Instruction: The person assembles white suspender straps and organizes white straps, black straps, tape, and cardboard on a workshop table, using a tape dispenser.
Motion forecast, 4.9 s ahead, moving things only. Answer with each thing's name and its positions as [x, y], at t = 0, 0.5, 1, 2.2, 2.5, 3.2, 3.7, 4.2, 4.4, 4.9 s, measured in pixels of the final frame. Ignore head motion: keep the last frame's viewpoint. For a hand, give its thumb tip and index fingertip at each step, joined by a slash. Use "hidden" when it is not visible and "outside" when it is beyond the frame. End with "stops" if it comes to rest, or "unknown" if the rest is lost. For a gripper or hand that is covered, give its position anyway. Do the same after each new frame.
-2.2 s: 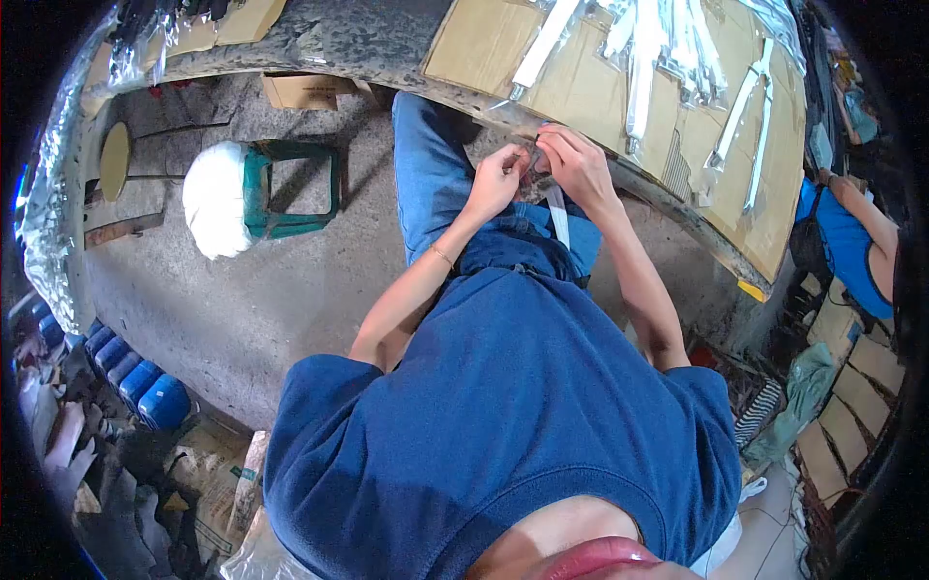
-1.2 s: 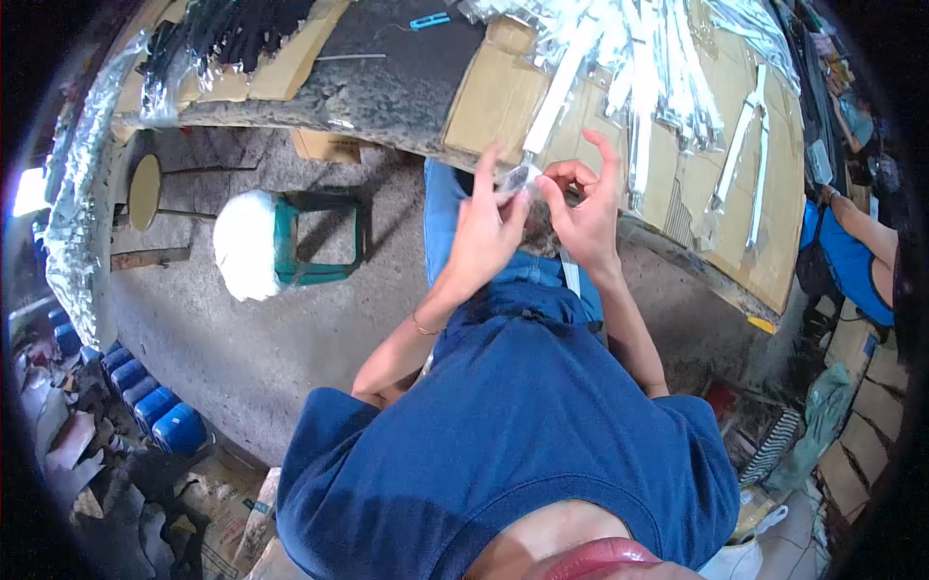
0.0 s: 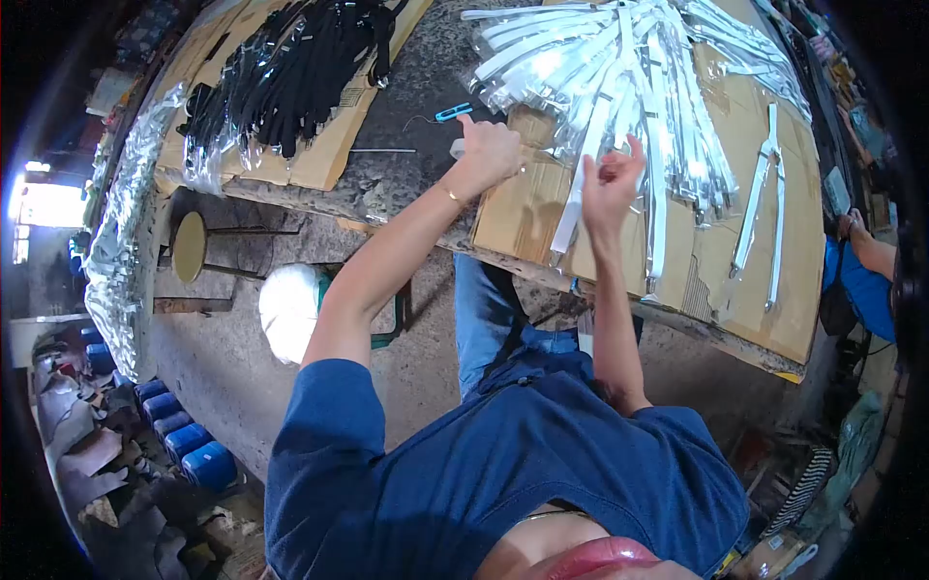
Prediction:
white Y-shaped suspender with clear plastic wrap: [615, 70] [640, 77] [679, 56] [746, 364] [786, 366] [802, 271] [771, 302] [708, 279] [703, 277] [729, 254]
white tape roll: [459, 148] [471, 153] [483, 158] stops
left hand: [521, 166]/[501, 149] [632, 71]/[616, 65] [676, 64]/[671, 55] [600, 245]/[633, 191] [708, 285]/[771, 258] [694, 224]/[740, 225] [644, 250]/[659, 282] [619, 255]/[620, 209] [600, 246]/[604, 208] [618, 197]/[622, 186]
right hand: [587, 161]/[624, 135] [697, 166]/[725, 155] [681, 51]/[701, 37] unknown

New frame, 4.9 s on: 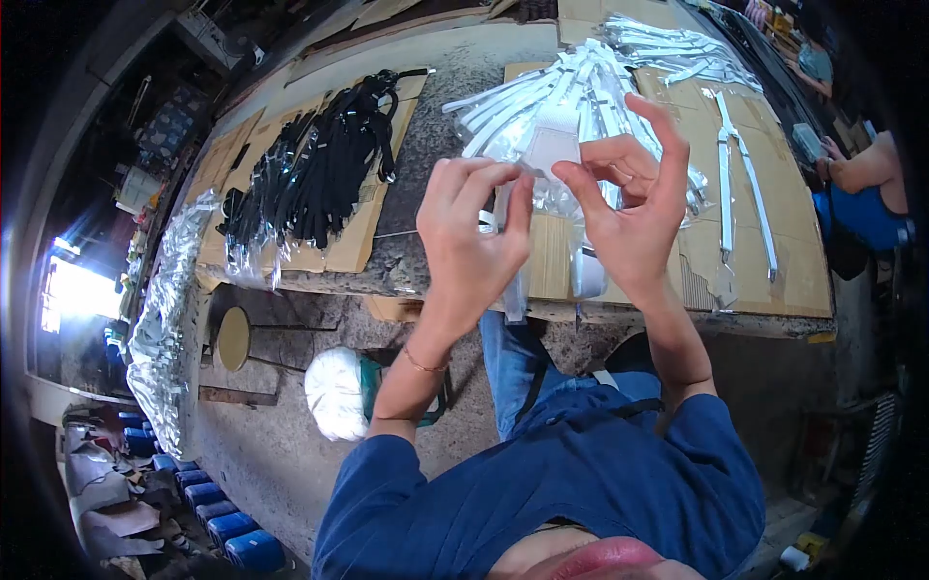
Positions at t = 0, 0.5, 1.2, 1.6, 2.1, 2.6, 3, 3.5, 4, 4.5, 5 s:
white Y-shaped suspender with clear plastic wrap: [547, 162] [539, 160] [528, 164] [529, 136] [556, 108] [563, 91] [567, 90] [546, 123] [524, 124] [521, 140] [514, 145]
left hand: [525, 185]/[515, 174] [518, 178]/[510, 176] [503, 176]/[499, 165] [516, 148]/[519, 147] [535, 125]/[531, 105] [509, 101]/[492, 59] [508, 137]/[539, 105] [512, 160]/[513, 174] [488, 182]/[539, 146] [485, 179]/[513, 158] [501, 155]/[484, 133]
right hand: [556, 171]/[617, 94] [549, 170]/[607, 95] [542, 162]/[572, 66] [542, 133]/[564, 53] [588, 117]/[626, 22] [589, 103]/outside [602, 99]/[624, 8] [572, 129]/[594, 30] [548, 140]/[572, 39] [539, 147]/[559, 48] [534, 148]/[545, 44]

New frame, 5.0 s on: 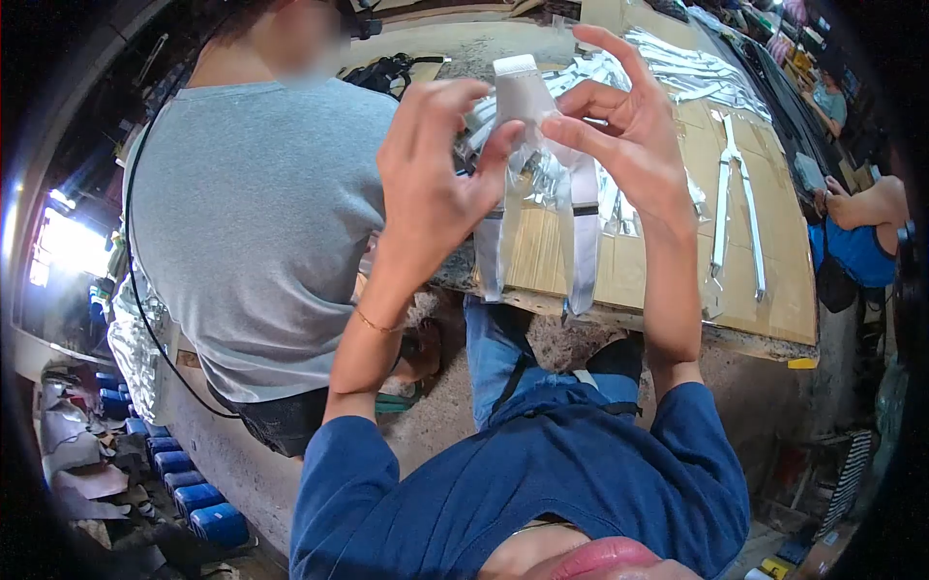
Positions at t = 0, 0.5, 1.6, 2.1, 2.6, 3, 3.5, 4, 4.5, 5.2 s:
white Y-shaped suspender with clear plastic wrap: [528, 122] [541, 125] [555, 142] [550, 123] [540, 144] [570, 94] [575, 43] [593, 6] [606, 2] [616, 18]
left hand: [516, 129]/[503, 105] [512, 132]/[513, 130] [538, 143]/[551, 74] [510, 133]/[533, 116] [522, 130]/[546, 107] [525, 113]/[563, 94] [496, 23]/[532, 16] outside outside outside
right hand: [547, 129]/[569, 37] [562, 132]/[582, 42] [568, 166]/[572, 30] [573, 91]/outside [553, 142]/[668, 61] [578, 123]/[633, 29] [621, 93]/[685, 1] [566, 145]/[745, 143] [594, 100]/[761, 121] unknown

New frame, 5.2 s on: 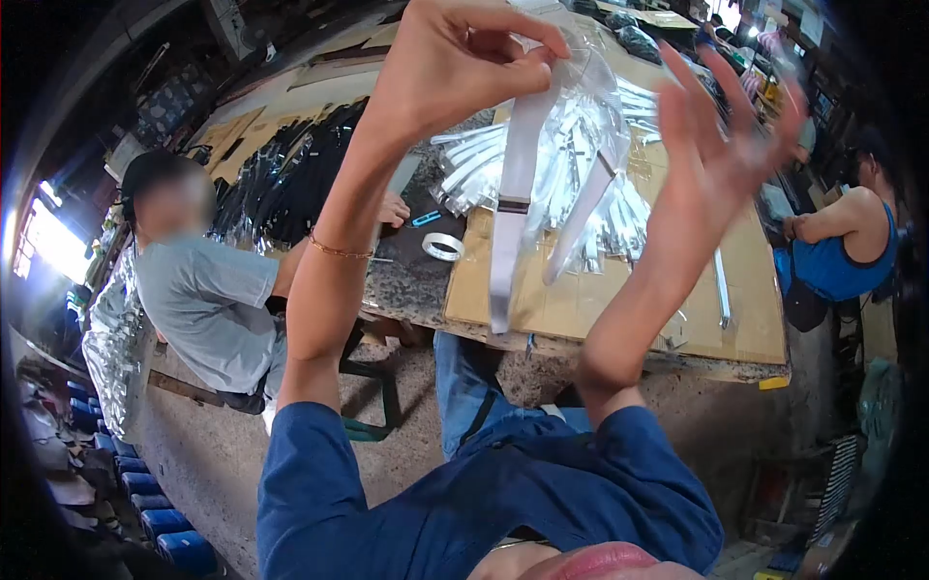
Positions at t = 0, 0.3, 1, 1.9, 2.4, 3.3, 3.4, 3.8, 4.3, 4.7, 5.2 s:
white Y-shaped suspender with clear plastic wrap: [566, 75] [565, 92] [552, 116] [554, 107] [544, 104] [546, 120] [555, 134] [566, 153] [557, 121] [555, 120] [571, 130]
left hand: [532, 61]/[556, 42] [547, 85]/[564, 74] [543, 93]/[580, 89] [526, 92]/[540, 87] [524, 93]/[536, 88] [530, 110]/[538, 102] [539, 124]/[555, 116] [546, 146]/[571, 132] [559, 151]/[575, 81] [565, 134]/[570, 78] [559, 142]/[557, 138]
right hand: [659, 85]/[761, 74] [565, 107]/outside [541, 121]/outside [608, 59]/[605, 31] [561, 113]/[562, 100] [550, 89]/[573, 54] [557, 139]/[551, 98] [577, 147]/[592, 138] [570, 125]/[574, 124] [556, 127]/[554, 130] [575, 115]/[568, 122]

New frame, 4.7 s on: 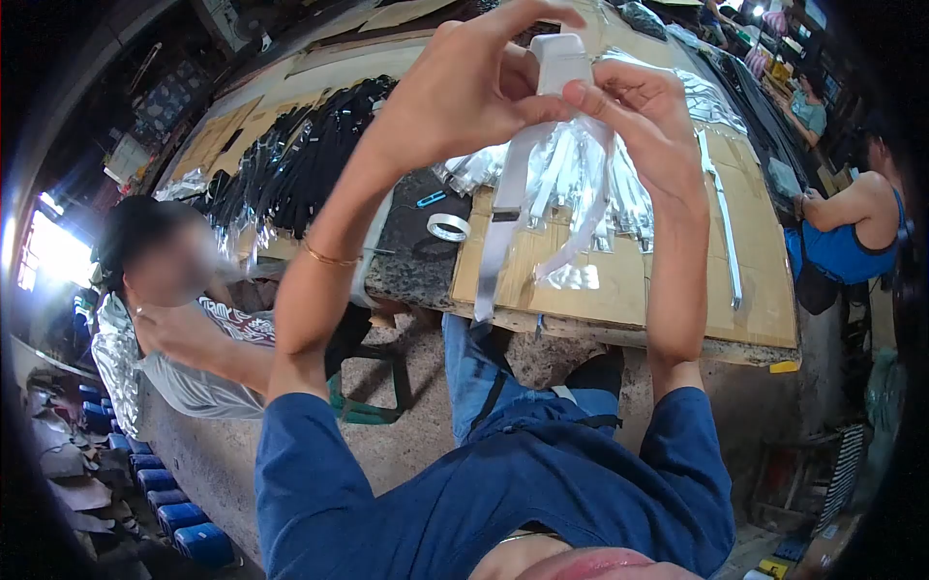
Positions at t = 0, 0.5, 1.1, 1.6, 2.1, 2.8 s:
white Y-shaped suspender with clear plastic wrap: [560, 93] [578, 103] [558, 92] [566, 96] [602, 123] [642, 47]
left hand: [572, 107]/[574, 47] [566, 116]/[563, 112] [539, 85]/[543, 83] [557, 86]/[555, 87] [562, 194]/[575, 192] [686, 9]/[669, 8]
right hand: [562, 100]/[560, 104] [582, 87]/[575, 95] [576, 80]/[567, 62] [563, 81]/[562, 68] [623, 57]/[597, 47] [684, 60]/[664, 34]

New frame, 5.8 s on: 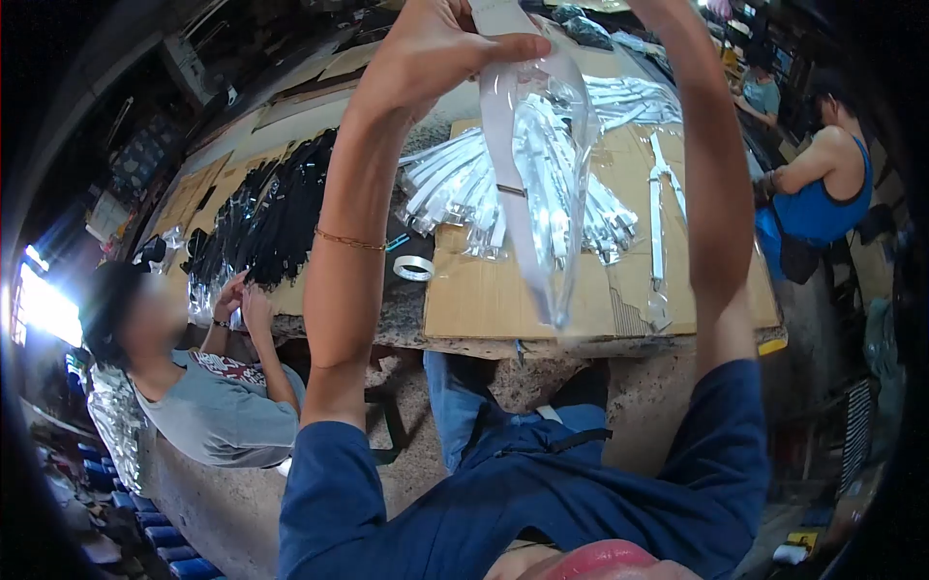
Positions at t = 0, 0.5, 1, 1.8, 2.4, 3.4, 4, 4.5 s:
white Y-shaped suspender with clear plastic wrap: [520, 65] [533, 67] [536, 80] [545, 48] [540, 48] [564, 43] [559, 67] [575, 66]
left hand: [541, 41]/[531, 40] [555, 58]/[543, 57] [555, 63]/[542, 62] [583, 21]/[572, 19] [580, 7]/[575, 11] [580, 2]/[563, 25] [541, 49]/[531, 59] [557, 64]/[547, 56]
right hand: outside [552, 106]/[576, 122] [572, 161]/[565, 170] [661, 194]/[659, 169] [519, 146]/[504, 154] [573, 64]/[564, 45] [567, 80]/[561, 83] [573, 62]/[564, 55]

